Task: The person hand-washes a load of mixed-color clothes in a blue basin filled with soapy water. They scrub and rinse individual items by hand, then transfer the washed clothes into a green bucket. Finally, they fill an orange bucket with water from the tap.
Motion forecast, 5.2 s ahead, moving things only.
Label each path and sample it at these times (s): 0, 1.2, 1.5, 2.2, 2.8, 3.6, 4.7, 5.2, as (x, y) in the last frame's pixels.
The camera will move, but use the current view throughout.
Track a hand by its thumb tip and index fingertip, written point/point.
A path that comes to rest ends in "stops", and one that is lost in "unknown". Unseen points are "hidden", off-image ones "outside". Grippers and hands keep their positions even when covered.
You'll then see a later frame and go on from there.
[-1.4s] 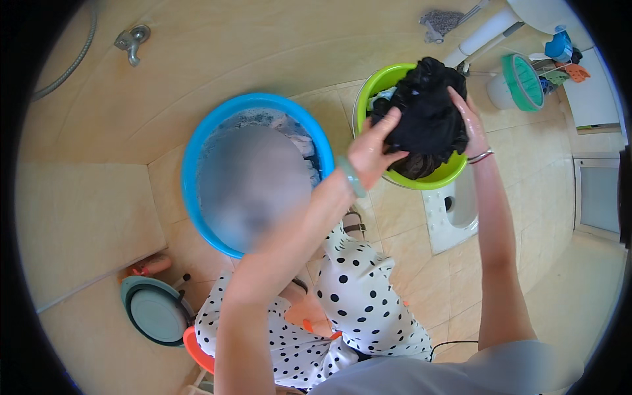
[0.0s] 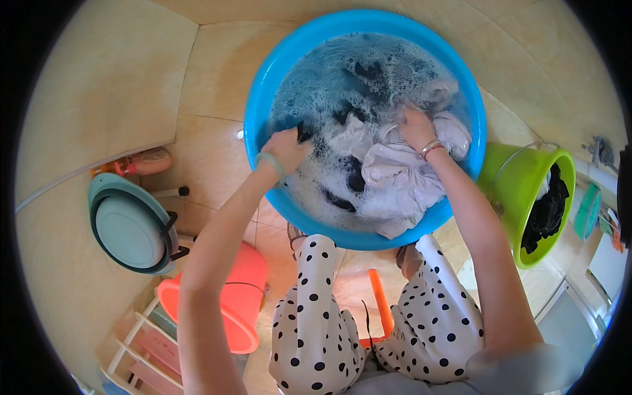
black garment with thin straps: (331, 123) (331, 62) (365, 83) (355, 107) (363, 109) (347, 109) (341, 101) (346, 110)
pale grey-lilac garment: (410, 168) (396, 180) stops
left hand: (306, 149)/(299, 138) outside (337, 59)/(336, 49) (342, 69)/(375, 74) (338, 82)/(348, 80) (332, 70)/(351, 63) (320, 93)/(328, 87) (327, 74)/(345, 67)
right hand: (396, 124)/(392, 107) (390, 95)/(388, 81) (395, 80)/(402, 66) (324, 168)/(305, 147) (372, 72)/(376, 76) (324, 175)/(329, 170) (363, 97)/(375, 80) (315, 183)/(325, 176)

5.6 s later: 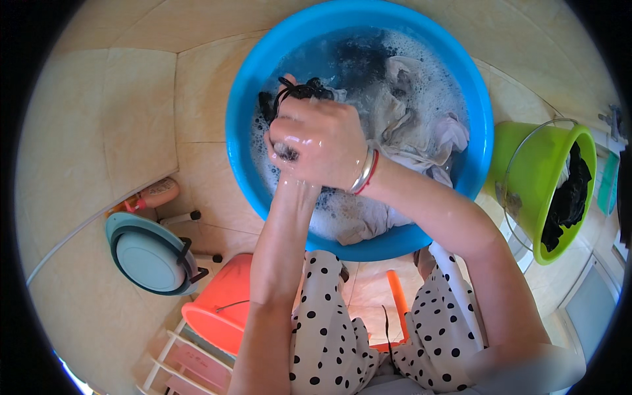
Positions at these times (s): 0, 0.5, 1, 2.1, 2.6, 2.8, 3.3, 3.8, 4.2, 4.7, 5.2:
black garment with thin straps: (301, 104) (325, 89) (313, 121) (346, 132) (349, 154) (350, 172) (353, 158) (412, 177) (588, 208) (564, 193) (572, 196)
larger black garment: hidden hidden hidden (276, 121) (276, 121) (276, 121) (276, 121) (276, 121) (276, 121) (276, 121) (286, 112)
pale grey-lilac garment: (415, 143) (415, 143) (415, 143) (415, 143) (415, 143) (415, 143) (415, 143) (415, 143) (415, 143) (397, 176) (383, 193)
left hand: (281, 93)/(302, 85) (289, 103)/(291, 97) (284, 109)/(324, 96) (334, 110)/(316, 115) (385, 213)/(398, 198) (379, 235)/(390, 227) (373, 213)/(379, 206) (393, 134)/(401, 117) (586, 219)/(566, 161) (446, 165)/(447, 125) (311, 153)/(310, 109)
right hand: (275, 145)/(287, 141) (360, 79)/(366, 60) (348, 159)/(319, 157) (358, 101)/(354, 100) (347, 137)/(317, 110) (337, 160)/(309, 141) (339, 135)/(331, 151) (441, 158)/(439, 123) (607, 185)/(614, 170) (551, 163)/(570, 141) (364, 117)/(349, 86)

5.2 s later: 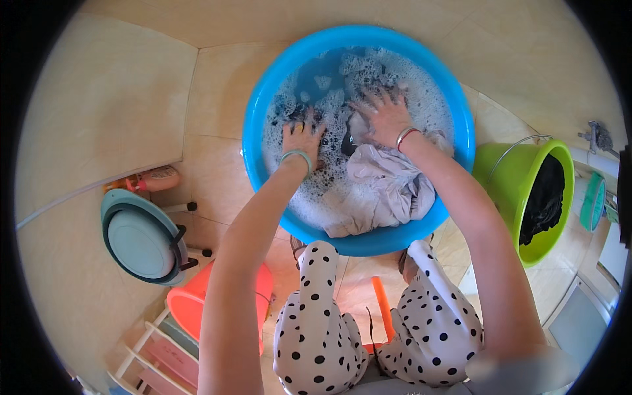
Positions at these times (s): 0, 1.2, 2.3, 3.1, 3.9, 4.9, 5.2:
larger black garment: (304, 117) (378, 105) (404, 102) (396, 103) (382, 107) (381, 117) (384, 129)
left hand: (317, 159)/(320, 118) (296, 132)/(288, 88) (334, 84)/(376, 86) (343, 104)/(354, 100) (352, 112)/(340, 112) (336, 117)/(350, 111) (339, 120)/(340, 109)
right hand: (368, 130)/(359, 102) (429, 107)/(430, 75) (374, 155)/(389, 144) (351, 122)/(361, 124) (381, 109)/(392, 94) (335, 143)/(344, 143) (385, 95)/(391, 101)

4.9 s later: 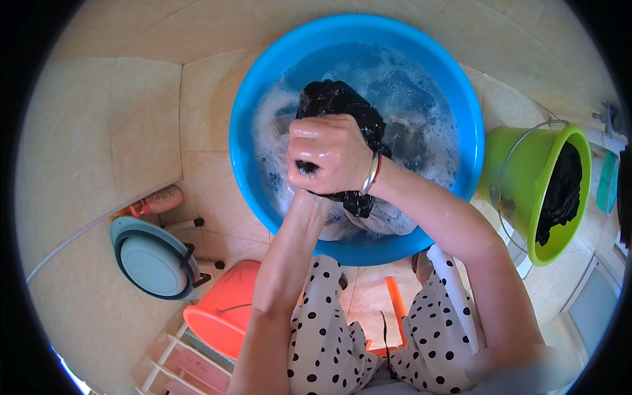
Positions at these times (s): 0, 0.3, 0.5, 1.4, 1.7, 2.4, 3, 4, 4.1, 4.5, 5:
larger black garment: (344, 123) (352, 135) (355, 121) (341, 127) (343, 133) (346, 133) (363, 124) (351, 142) (348, 131) (339, 119) (355, 85)
left hand: (310, 122)/(326, 112) (310, 126)/(314, 112) (310, 120)/(295, 108) (296, 120)/(323, 107) (306, 129)/(329, 116) (330, 130)/(309, 112) (293, 108)/(331, 101) (315, 132)/(314, 117) (306, 123)/(300, 104) (345, 155)/(327, 105) (335, 144)/(324, 117)
right hand: (295, 161)/(303, 161) (357, 90)/(366, 96) (375, 87)/(391, 64) (313, 220)/(324, 206) (292, 217)/(301, 212) (364, 115)/(369, 92) (338, 137)/(336, 136) (358, 90)/(369, 96) (376, 81)/(385, 86) (365, 110)/(378, 76) (377, 87)/(386, 64)

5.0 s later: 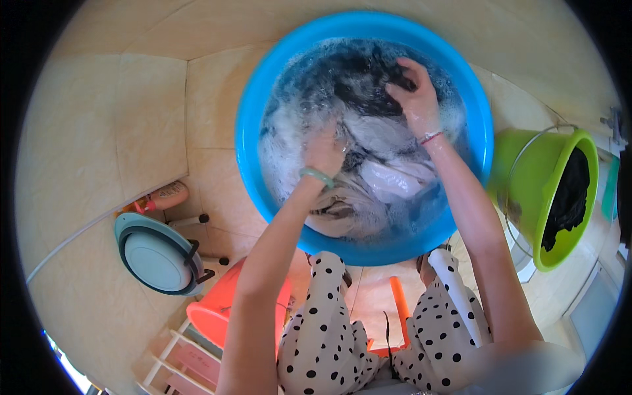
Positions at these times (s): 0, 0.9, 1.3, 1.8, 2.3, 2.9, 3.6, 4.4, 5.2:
larger black garment: (367, 84) (312, 146) (352, 122) (404, 154) (406, 149) (377, 194) (378, 151) (411, 237) (352, 311)
left hand: (346, 143)/(335, 115) (280, 129)/(305, 111) (304, 139)/(330, 112) (347, 143)/(366, 122) (360, 141)/(354, 114) (353, 157)/(392, 145) (208, 177)/(282, 101) (417, 313)/(372, 331) (409, 378)/outside
right hand: (390, 87)/(399, 63) (364, 239)/(407, 220) (395, 66)/(373, 58) (400, 76)/(392, 65) (384, 96)/(400, 69) (376, 187)/(344, 95) (443, 96)/(456, 56) (413, 146)/(357, 158) (290, 285)/(322, 301)

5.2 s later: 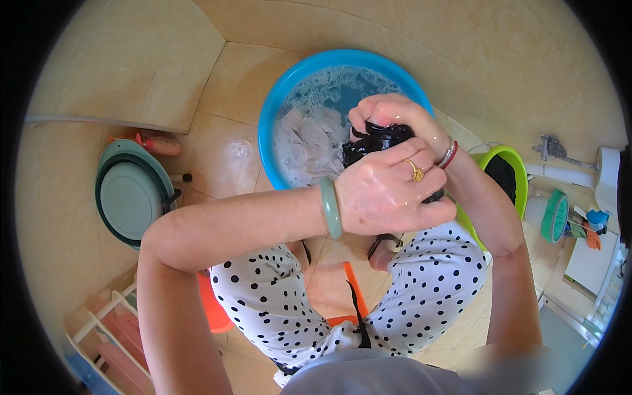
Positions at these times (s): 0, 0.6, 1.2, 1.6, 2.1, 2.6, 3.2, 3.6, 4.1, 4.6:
larger black garment: (383, 146) (360, 107) (500, 156) (503, 212) (488, 203) (497, 212) stops
pale grey-lilac garment: (311, 143) (311, 143) (311, 143) (311, 143) (311, 143) (375, 151) (350, 138) (367, 114) (373, 116) (360, 112)
left hand: (414, 210)/(420, 203) (327, 65)/(315, 73) (512, 130)/(484, 123) (504, 214)/(511, 178) (467, 227)/(482, 219) (350, 182)/(360, 145) (310, 155)/(319, 140) (356, 139)/(348, 135) (333, 110)/(347, 114) (364, 154)/(361, 143)
right hand: (371, 112)/(374, 134) (401, 91)/(388, 85) (525, 174)/(531, 147) (515, 223)/(524, 215) (480, 218)/(494, 203) (415, 187)/(424, 147) (369, 157)/(364, 145) (383, 134)/(379, 127) (327, 182)/(330, 155) (390, 138)/(393, 141)

